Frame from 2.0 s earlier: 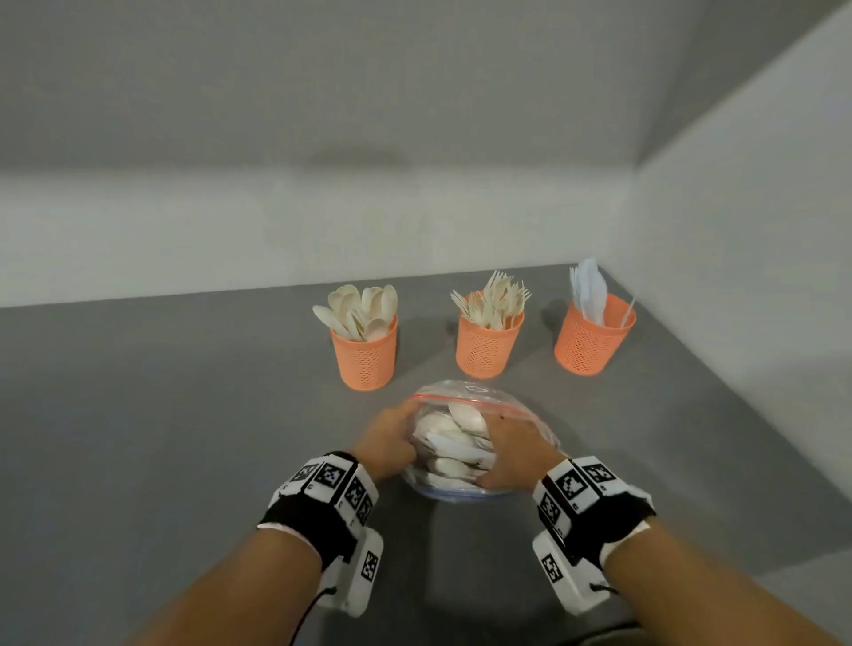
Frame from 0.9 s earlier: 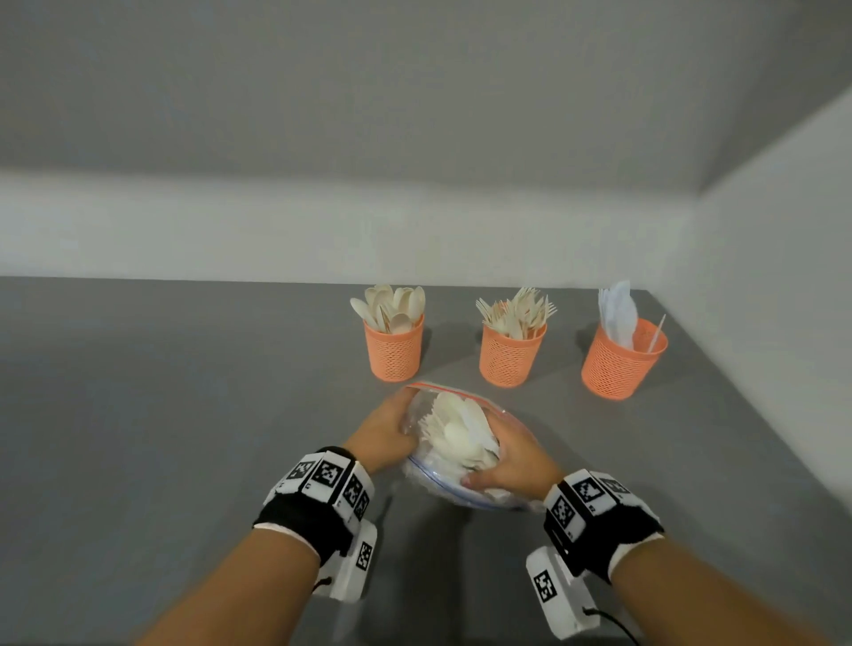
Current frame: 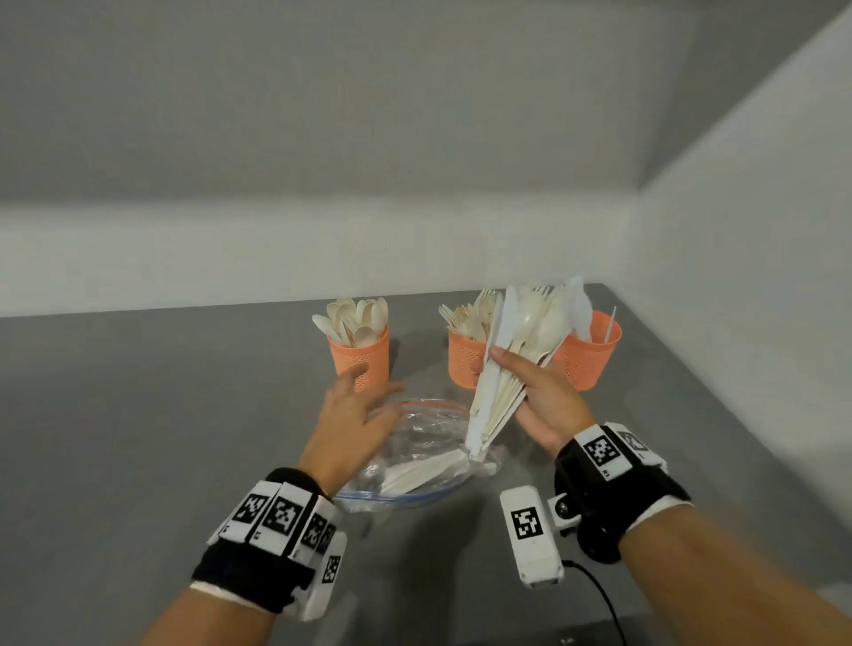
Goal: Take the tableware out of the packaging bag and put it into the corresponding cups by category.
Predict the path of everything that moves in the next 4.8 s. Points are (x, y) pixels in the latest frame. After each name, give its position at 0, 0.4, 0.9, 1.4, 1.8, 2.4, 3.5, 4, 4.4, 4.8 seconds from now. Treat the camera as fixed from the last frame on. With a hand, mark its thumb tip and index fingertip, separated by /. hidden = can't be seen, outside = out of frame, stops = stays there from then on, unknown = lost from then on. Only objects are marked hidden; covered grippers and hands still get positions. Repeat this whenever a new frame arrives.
bundle of white plastic cutlery: (513, 362) (456, 388) (436, 377) (411, 356) (400, 347) (396, 335) (439, 311) (439, 321) (434, 316) (428, 311)
small bunch of white plastic knives: hidden hidden hidden hidden hidden hidden (494, 304) (524, 304) (451, 338) (489, 357)
left hand: (411, 399)/(408, 376) (483, 382)/(499, 377) (459, 378)/(468, 361) (442, 346)/(454, 333) (431, 334)/(443, 334) (432, 325)/(433, 326) (471, 294)/(471, 290) (473, 312)/(473, 308) unknown
right hand: (490, 349)/(485, 331) (448, 339)/(428, 345) (457, 349)/(431, 358) (418, 378)/(423, 336) (420, 360)/(423, 341) (439, 367)/(435, 345) (512, 324)/(503, 327) (499, 310)/(513, 328) (476, 355)/(478, 336) (507, 369)/(506, 350)

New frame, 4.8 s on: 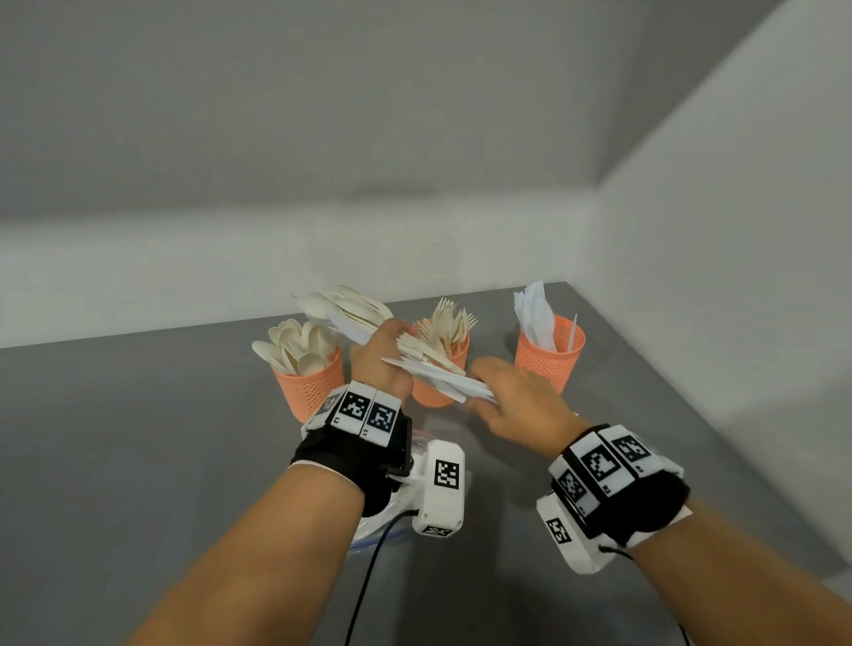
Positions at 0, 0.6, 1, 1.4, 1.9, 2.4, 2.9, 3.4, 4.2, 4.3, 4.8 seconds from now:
bundle of white plastic cutlery: (378, 333) (386, 340) (367, 315) (409, 328) (429, 335) (391, 331) (357, 331) (353, 319) (344, 333) (347, 335) (357, 320)
small bunch of white plastic knives: (446, 380) (461, 396) (518, 373) (610, 250) (556, 314) hidden hidden hidden hidden hidden hidden
small bunch of white plastic knives: hidden hidden hidden hidden hidden hidden (417, 349) (411, 346) (432, 374) (435, 372) (489, 379)
left hand: (407, 328)/(405, 330) (411, 329)/(412, 330) (386, 300)/(388, 302) (437, 317)/(437, 318) (464, 322)/(466, 320) (417, 318)/(413, 319) (380, 317)/(379, 315) (375, 294)/(370, 294) (369, 315)/(364, 314) (375, 317)/(369, 316) (372, 303)/(371, 304)
right hand: (465, 392)/(464, 371) (482, 410)/(477, 395) (530, 398)/(526, 390) (594, 247)/(589, 255) (539, 284)/(540, 291) (439, 388)/(446, 366) (441, 361)/(440, 349) (450, 356)/(447, 349) (471, 369)/(462, 376) (452, 386)/(444, 380) (513, 404)/(512, 418)

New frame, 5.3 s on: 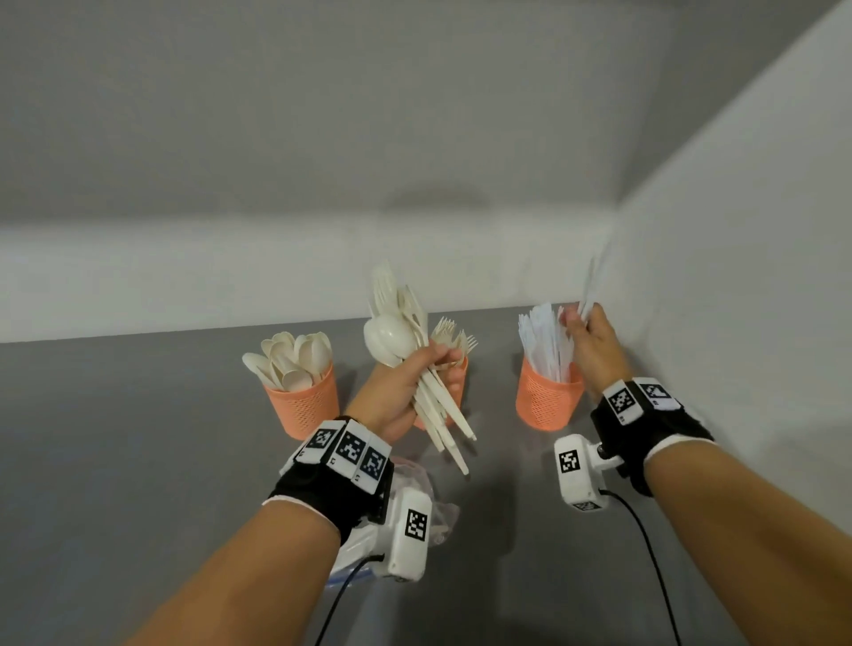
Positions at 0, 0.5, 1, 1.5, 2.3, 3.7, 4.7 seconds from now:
bundle of white plastic cutlery: (415, 366) (401, 361) (393, 360) (339, 355) (402, 362) (366, 386) (301, 350)
small bunch of white plastic knives: (588, 293) (564, 341) hidden hidden hidden hidden hidden
single white plastic knife: hidden hidden hidden (368, 364) (563, 338) hidden hidden
few cream plastic forks: hidden hidden hidden hidden hidden (435, 320) (455, 435)
left hand: (446, 346)/(454, 359) (430, 341)/(427, 343) (414, 336)/(433, 342) (379, 345)/(381, 351) (428, 348)/(433, 352) (387, 364)/(394, 375) (317, 331)/(327, 328)
right hand: (570, 307)/(560, 312) (434, 402)/(428, 363) (409, 410)/(398, 389) (374, 402)/(385, 373) (588, 305)/(584, 304) (401, 313)/(403, 309) (421, 430)/(405, 425)

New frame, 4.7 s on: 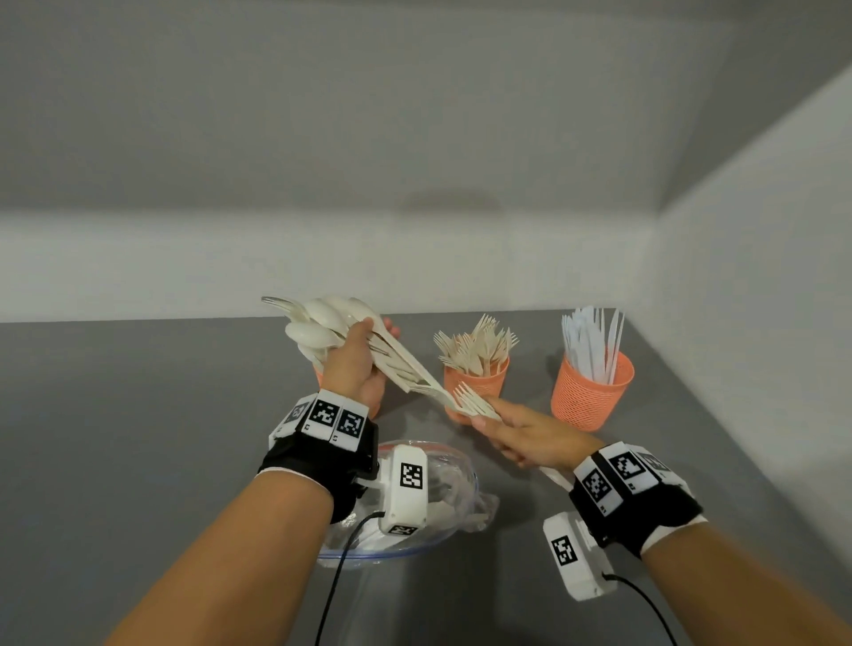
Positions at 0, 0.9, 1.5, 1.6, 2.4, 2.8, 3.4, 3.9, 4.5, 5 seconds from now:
bundle of white plastic cutlery: (357, 338) (374, 356) (407, 357) (414, 345) (413, 370) (406, 366) (377, 358) (378, 362) (394, 353) (406, 360)
few cream plastic forks: (503, 426) (498, 324) hidden hidden hidden hidden hidden hidden hidden hidden
pair of cream plastic forks: hidden hidden hidden hidden (473, 355) (460, 343) (496, 301) (486, 335) (489, 338) hidden
left hand: (373, 321)/(382, 319) (403, 342)/(398, 343) (436, 362)/(436, 357) (433, 361)/(432, 347) (456, 398)/(443, 389) (437, 371)/(454, 383) (410, 358)/(419, 341) (409, 360)/(419, 347) (425, 361)/(422, 371) (440, 376)/(434, 378)
right hand: (471, 419)/(454, 414) (488, 306)/(496, 290) (431, 281)/(432, 292) (406, 289)/(420, 313) (437, 326)/(433, 318) (437, 314)/(432, 314) (495, 290)/(492, 273) (492, 316)/(486, 318) (493, 331)/(487, 340) (406, 286)/(390, 275)

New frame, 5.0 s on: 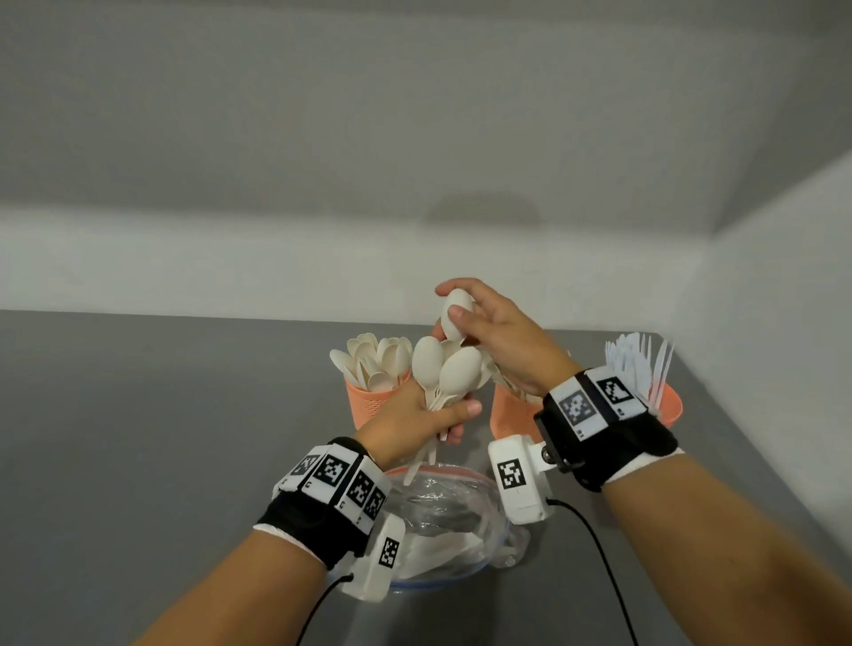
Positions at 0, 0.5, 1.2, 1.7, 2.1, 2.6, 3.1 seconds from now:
clear zip bag: (442, 526) (442, 526) (442, 526) (442, 526) (442, 526) (442, 526) (420, 531)
bundle of white plastic cutlery: (442, 384) (448, 350) (427, 308) (390, 341) (384, 361) hidden hidden
left hand: (477, 402)/(470, 403) (464, 410)/(457, 354) (379, 361)/(377, 335) (378, 382)/(371, 334) (365, 325)/(361, 301) (395, 393)/(394, 402) (358, 542)/(392, 514)
right hand: (447, 306)/(431, 294) (418, 336)/(423, 333) (411, 275)/(443, 258) (364, 332)/(390, 313) (415, 328)/(410, 323) (418, 402)/(405, 406) (427, 571)/(443, 471)

